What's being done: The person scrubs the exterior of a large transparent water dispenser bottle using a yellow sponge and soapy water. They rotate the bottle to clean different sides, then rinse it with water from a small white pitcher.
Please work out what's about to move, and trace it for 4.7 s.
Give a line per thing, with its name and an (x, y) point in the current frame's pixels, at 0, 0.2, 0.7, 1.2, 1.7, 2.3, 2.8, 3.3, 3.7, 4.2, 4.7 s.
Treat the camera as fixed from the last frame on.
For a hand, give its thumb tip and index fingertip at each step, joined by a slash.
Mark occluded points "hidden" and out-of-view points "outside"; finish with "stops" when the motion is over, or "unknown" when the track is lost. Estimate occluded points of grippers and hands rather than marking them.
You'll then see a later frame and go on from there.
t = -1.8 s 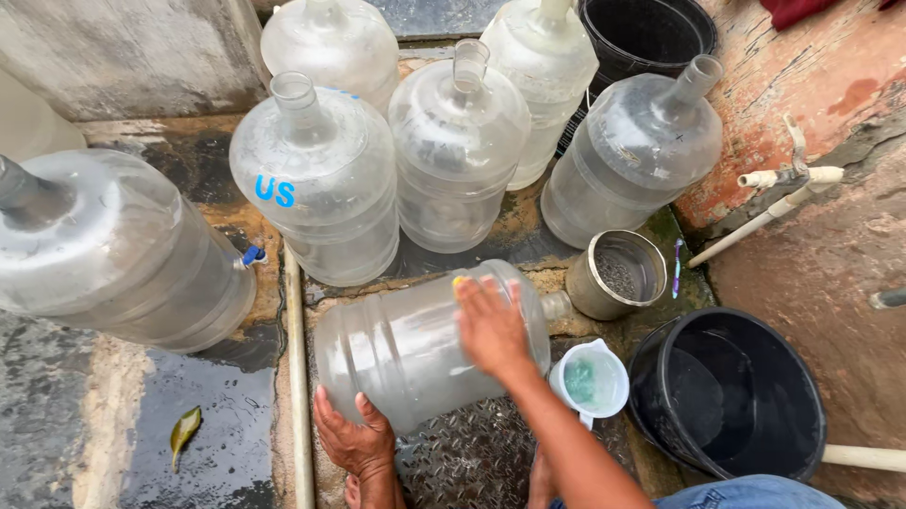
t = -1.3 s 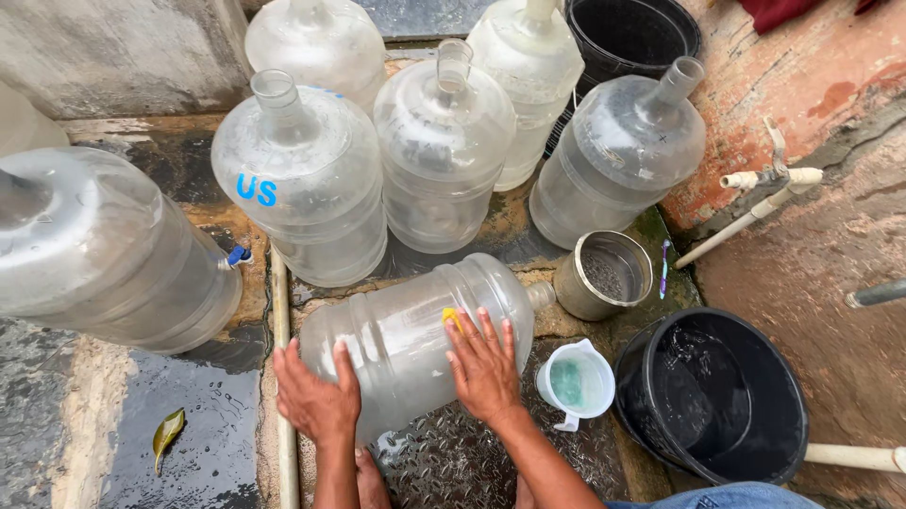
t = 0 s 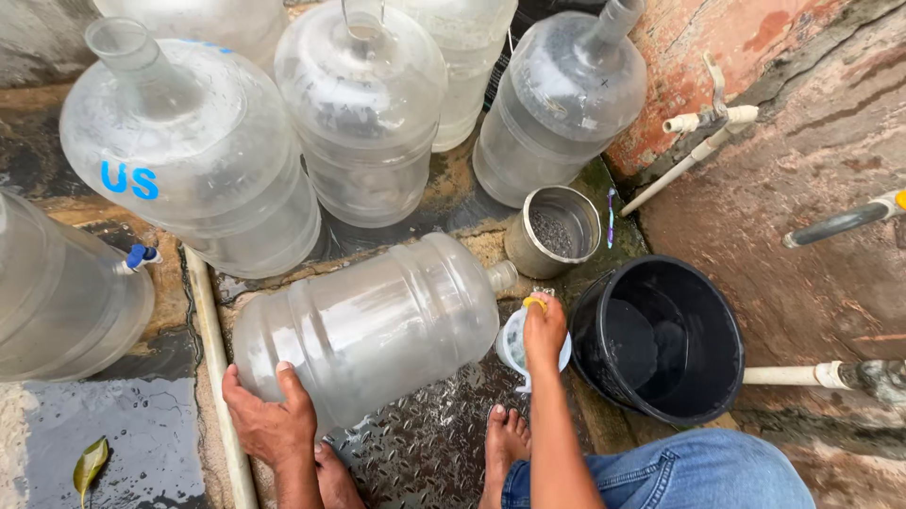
large transparent water bottle: (371, 328) (371, 329) (382, 338) (399, 333) (362, 328) (368, 304) (391, 306) (318, 325) (369, 282) (411, 315) (418, 316)
yellow sponge: (534, 303) (408, 285) (424, 256) (425, 272) (360, 299) (273, 335) (277, 307) (518, 304) (526, 315) (399, 155) (284, 302)
left hand: (284, 366)/(228, 369) (285, 371)/(234, 374) (299, 395)/(252, 393) (325, 411)/(278, 406) (272, 362)/(221, 362) (324, 386)/(253, 381) (348, 389)/(280, 385) (286, 373)/(202, 353) (430, 374)/(413, 299) (474, 405)/(452, 347) (480, 422)/(464, 365)
right hand: (532, 299)/(530, 287) (407, 309)/(421, 272) (389, 272)/(418, 243) (422, 280)/(429, 254) (502, 332)/(507, 331) (283, 391)/(273, 349) (285, 350)/(278, 316) (522, 300)/(523, 296) (522, 305)/(517, 299) (401, 236)/(396, 168) (369, 292)/(328, 261)

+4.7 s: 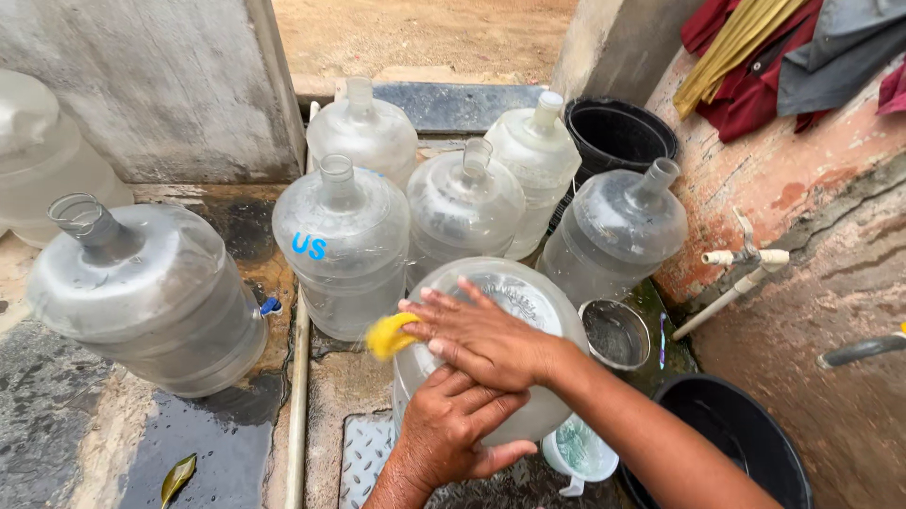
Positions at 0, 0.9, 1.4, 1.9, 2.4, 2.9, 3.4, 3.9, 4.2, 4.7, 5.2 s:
large transparent water bottle: (484, 353) (500, 370) (503, 370) (527, 382) (518, 380) (515, 375) (503, 357) (517, 361) (515, 367) (516, 385) (519, 348)
yellow sponge: (391, 334) (468, 279) (487, 283) (536, 300) (460, 315) (535, 346) (610, 352) (575, 438) (581, 316) (596, 351) (608, 379)
left hand: (523, 444)/(515, 394) (464, 356)/(395, 293) (460, 358)/(402, 303) (487, 349)/(451, 283) (472, 360)/(429, 301) (464, 359)/(421, 305) (455, 358)/(413, 312) (470, 365)/(438, 304) (472, 365)/(437, 306) (466, 372)/(423, 322) (503, 319)/(481, 252)
right hand: (451, 332)/(422, 312) (498, 298)/(482, 268) (503, 324)/(487, 293) (542, 309)/(535, 285) (482, 314)/(477, 298) (534, 342)/(529, 332) (617, 363)/(613, 356) (565, 417)/(556, 422) (588, 317)/(587, 310) (530, 319)/(535, 271) (629, 365)/(616, 362)

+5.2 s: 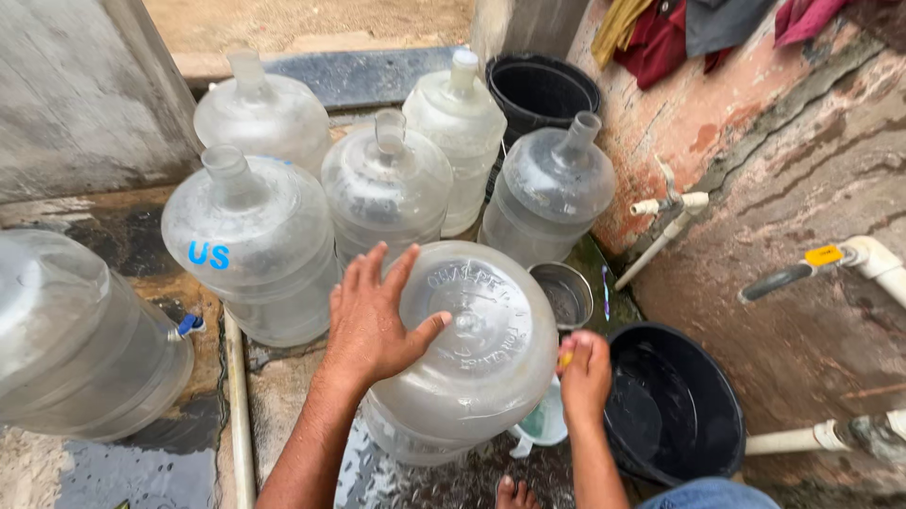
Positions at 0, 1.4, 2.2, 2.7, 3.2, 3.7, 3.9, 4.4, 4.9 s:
large transparent water bottle: (456, 346) (442, 368) (425, 365) (399, 365) (395, 379) (383, 380) (388, 369) (386, 390) (387, 395)
yellow sponge: (565, 359) hidden (551, 369) (532, 419) (422, 345) (431, 409) (452, 326) (395, 372) (389, 380)
left hand: (436, 317)/(406, 249) (394, 356)/(351, 297) (380, 352)/(329, 311) (341, 355)/(321, 298) (341, 357)/(312, 304) (336, 352)/(304, 301) (337, 352)/(303, 301) (344, 361)/(312, 305) (350, 366)/(322, 309)
right hand: (584, 342)/(572, 340) (441, 303)/(449, 256) (553, 360)/(552, 347) (531, 393)/(522, 396) (407, 357)/(408, 294) (444, 415)/(417, 365) (462, 344)/(445, 314) (429, 369)/(431, 345) (401, 377)/(396, 372)

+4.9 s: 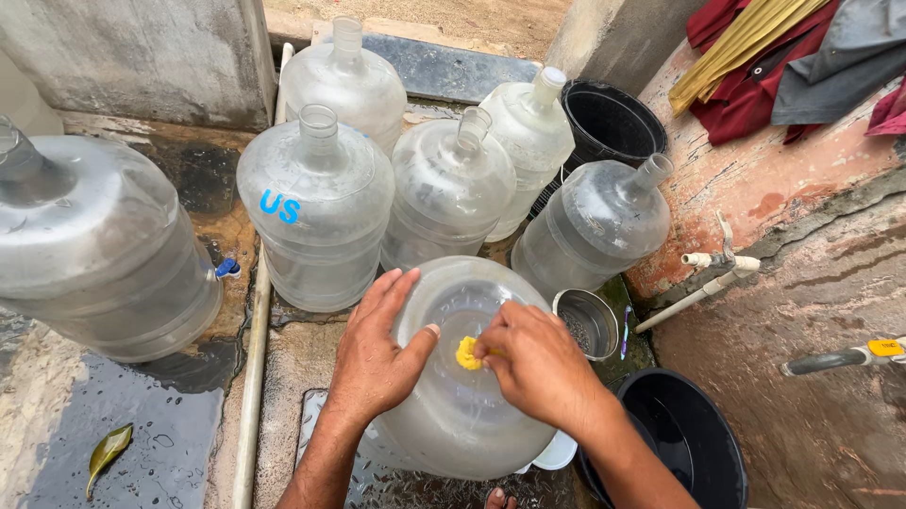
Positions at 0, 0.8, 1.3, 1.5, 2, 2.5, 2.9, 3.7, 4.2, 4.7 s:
large transparent water bottle: (462, 368) (450, 368) (445, 346) (451, 342) (456, 357) (459, 355) (461, 355) (460, 358) (460, 356) (461, 366)
yellow sponge: (469, 353) (476, 362) (480, 368) (521, 314) (547, 355) (559, 357) (559, 357) (558, 359) (557, 358) (523, 317)
left hand: (431, 332)/(410, 271) (396, 317)/(366, 281) (394, 300)/(383, 258) (396, 305)/(385, 264) (406, 315)/(396, 272) (416, 317)/(409, 274) (416, 317)/(408, 276) (417, 319)/(409, 278) (416, 317)/(408, 277) (419, 325)/(380, 274)
right hand: (481, 353)/(476, 347) (528, 431)/(529, 433) (498, 397)/(486, 377) (523, 337)/(516, 321) (535, 360)/(545, 341) (553, 364)/(525, 328) (550, 362)/(528, 335) (550, 367)/(523, 338) (552, 368)/(524, 348) (466, 287)/(461, 271)

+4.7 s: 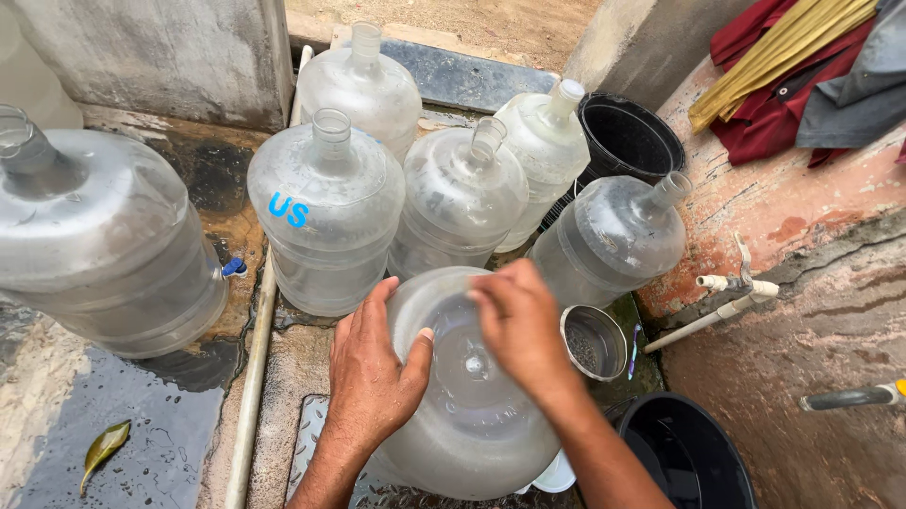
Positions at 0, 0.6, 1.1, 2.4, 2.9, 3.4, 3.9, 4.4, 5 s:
large transparent water bottle: (467, 382) (469, 385) (444, 378) (462, 359) (476, 385) (480, 373) (484, 374) (494, 364) (497, 373)
yellow sponge: (534, 332) (488, 274) (457, 378) (542, 345) (559, 362) (571, 374) (528, 438) (534, 300) (482, 249)
left hand: (424, 337)/(385, 281) (428, 347)/(385, 287) (395, 331)/(357, 276) (426, 358)/(427, 302) (432, 372)/(386, 268) (426, 355)/(397, 283) (425, 360)/(429, 296) (462, 364)/(429, 280) (467, 376)/(420, 286)
right hand: (475, 299)/(470, 282) (479, 287)/(468, 275) (458, 352)/(453, 343) (539, 381)/(544, 374) (387, 322)/(406, 247) (576, 379)/(568, 361) (524, 439)/(524, 432) (511, 341)/(523, 289) (487, 310)/(480, 264)

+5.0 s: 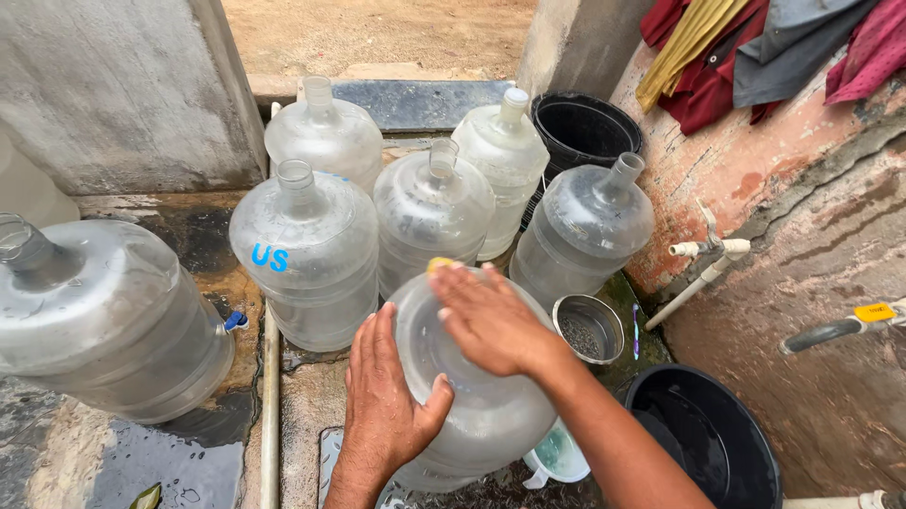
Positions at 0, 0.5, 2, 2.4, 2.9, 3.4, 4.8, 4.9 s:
large transparent water bottle: (467, 376) (478, 386) (458, 360) (459, 361) (496, 375) (480, 374) (448, 337) (452, 337)
yellow sponge: (440, 266) hidden (532, 344) (475, 374) (422, 297) (458, 312) (556, 375) (532, 422)
left hand: (442, 384)/(384, 309) (438, 389)/(389, 320) (411, 354)/(389, 310) (416, 359)/(393, 316) (451, 362)/(417, 313) (435, 367)/(387, 317) (396, 344)/(374, 314) (412, 356)/(401, 330)
right hand: (452, 321)/(443, 280) (520, 324)/(519, 282) (541, 383)/(529, 345) (490, 446)/(486, 392) (430, 367)/(429, 310) (456, 355)/(452, 304) (560, 380)/(563, 380) (536, 419)/(538, 418)

